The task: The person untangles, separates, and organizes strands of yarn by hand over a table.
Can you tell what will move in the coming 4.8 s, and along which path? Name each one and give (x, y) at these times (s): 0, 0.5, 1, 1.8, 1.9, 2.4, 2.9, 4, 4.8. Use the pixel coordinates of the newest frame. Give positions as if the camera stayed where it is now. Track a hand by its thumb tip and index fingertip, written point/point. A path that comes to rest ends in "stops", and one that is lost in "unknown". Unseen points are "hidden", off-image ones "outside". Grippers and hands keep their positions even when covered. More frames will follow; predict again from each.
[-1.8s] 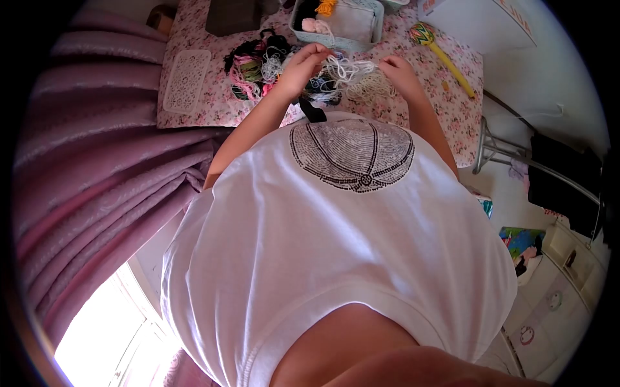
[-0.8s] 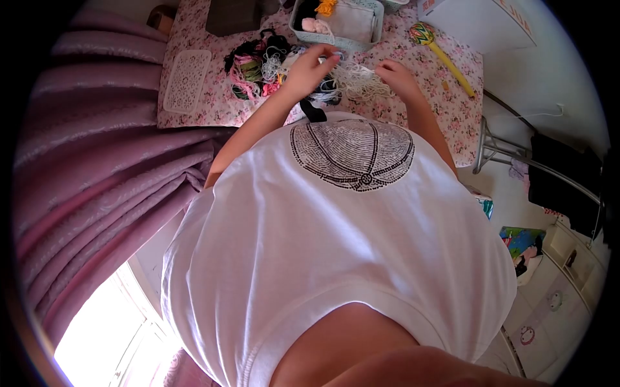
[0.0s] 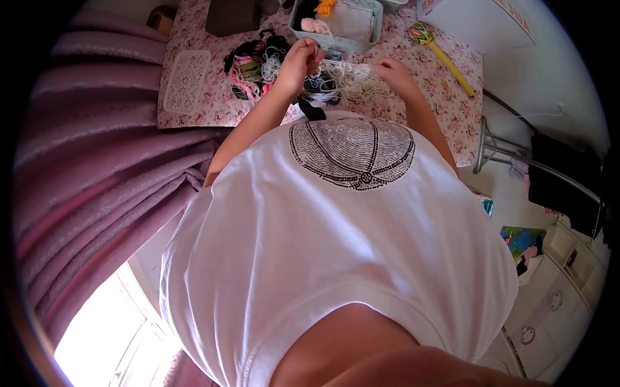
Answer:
tangled white yarn: (354, 77) (357, 83) (355, 78) (353, 80) (353, 80) (339, 77) (329, 75) (360, 80) (360, 82)
left hand: (312, 49)/(316, 47) (352, 73)/(349, 67) (321, 46)/(326, 50) (303, 80)/(301, 72) (301, 76)/(297, 70) (301, 41)/(306, 51) (296, 41)/(301, 46) (327, 70)/(325, 72) (332, 76)/(329, 78)
right hand: (373, 68)/(375, 71) (356, 69)/(357, 72) (371, 68)/(372, 71) (429, 62)/(424, 61) (421, 66)/(412, 65) (352, 85)/(352, 65) (343, 83)/(343, 65) (420, 45)/(416, 38) (368, 57)/(361, 58)

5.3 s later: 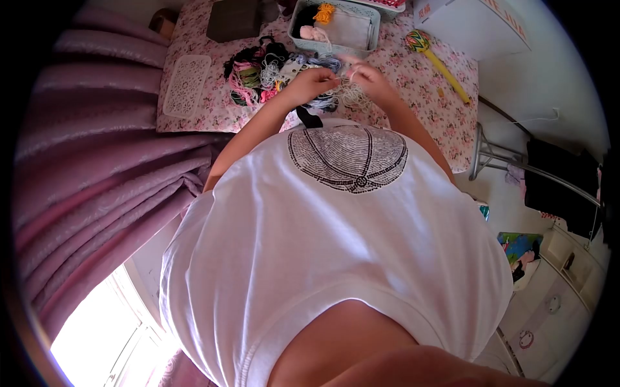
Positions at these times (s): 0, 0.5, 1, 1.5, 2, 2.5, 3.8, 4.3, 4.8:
tangled white yarn: (350, 91) (349, 89) (350, 89) (346, 86) (348, 87) (349, 89) (357, 80) stops
left hand: (338, 83)/(334, 87) (332, 79)/(328, 82) (335, 79)/(333, 83) (333, 77)/(331, 80) (334, 79)/(332, 82) (334, 79)/(331, 82) (334, 75)/(336, 83) (317, 67)/(325, 71) (343, 70)/(344, 68)
right hand: (352, 68)/(348, 72) (353, 73)/(347, 74) (351, 72)/(341, 69) (349, 70)/(335, 77) (352, 74)/(337, 73) (352, 78)/(339, 76) (376, 59)/(368, 58) (381, 63)/(373, 63) (358, 60)/(349, 62)

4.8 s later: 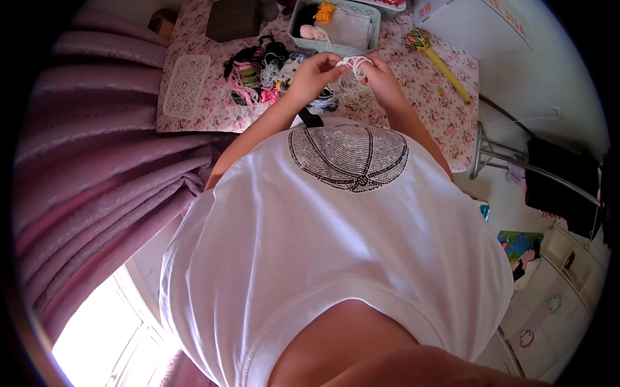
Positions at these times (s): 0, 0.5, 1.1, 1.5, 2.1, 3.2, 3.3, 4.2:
left hand: (343, 70)/(344, 68) (333, 58)/(336, 58) (338, 67)/(339, 62) (342, 70)/(339, 64) (341, 67)/(340, 68) (339, 63)/(336, 59) (344, 69)/(341, 64) (342, 73)/(340, 68)
right hand: (358, 60)/(349, 61) (378, 83)/(373, 86) (371, 82)/(375, 65) (350, 68)/(349, 63) (350, 66)/(348, 62) (359, 68)/(361, 62) (358, 68)/(359, 63) (353, 69)/(353, 65)

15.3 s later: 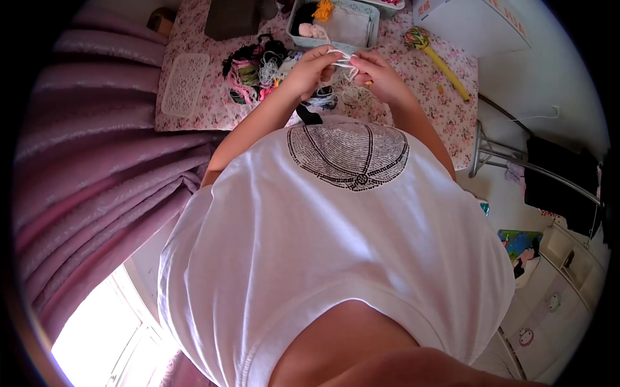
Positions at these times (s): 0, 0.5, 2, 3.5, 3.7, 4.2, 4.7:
tangled white yarn: (349, 77) (353, 72) (352, 81) (329, 71) (324, 67) (310, 69) (305, 64)
left hand: (339, 57)/(342, 60) (339, 55)/(336, 55) (261, 76)/(257, 75) (311, 60)/(316, 57) (307, 48)/(311, 48) (303, 51)/(303, 48) (295, 48)/(302, 44)
right hand: (354, 61)/(349, 63) (367, 43)/(369, 42) (427, 84)/(423, 84) (327, 46)/(325, 50) (343, 43)/(338, 46) (311, 48)/(310, 47) (315, 47)/(316, 46)

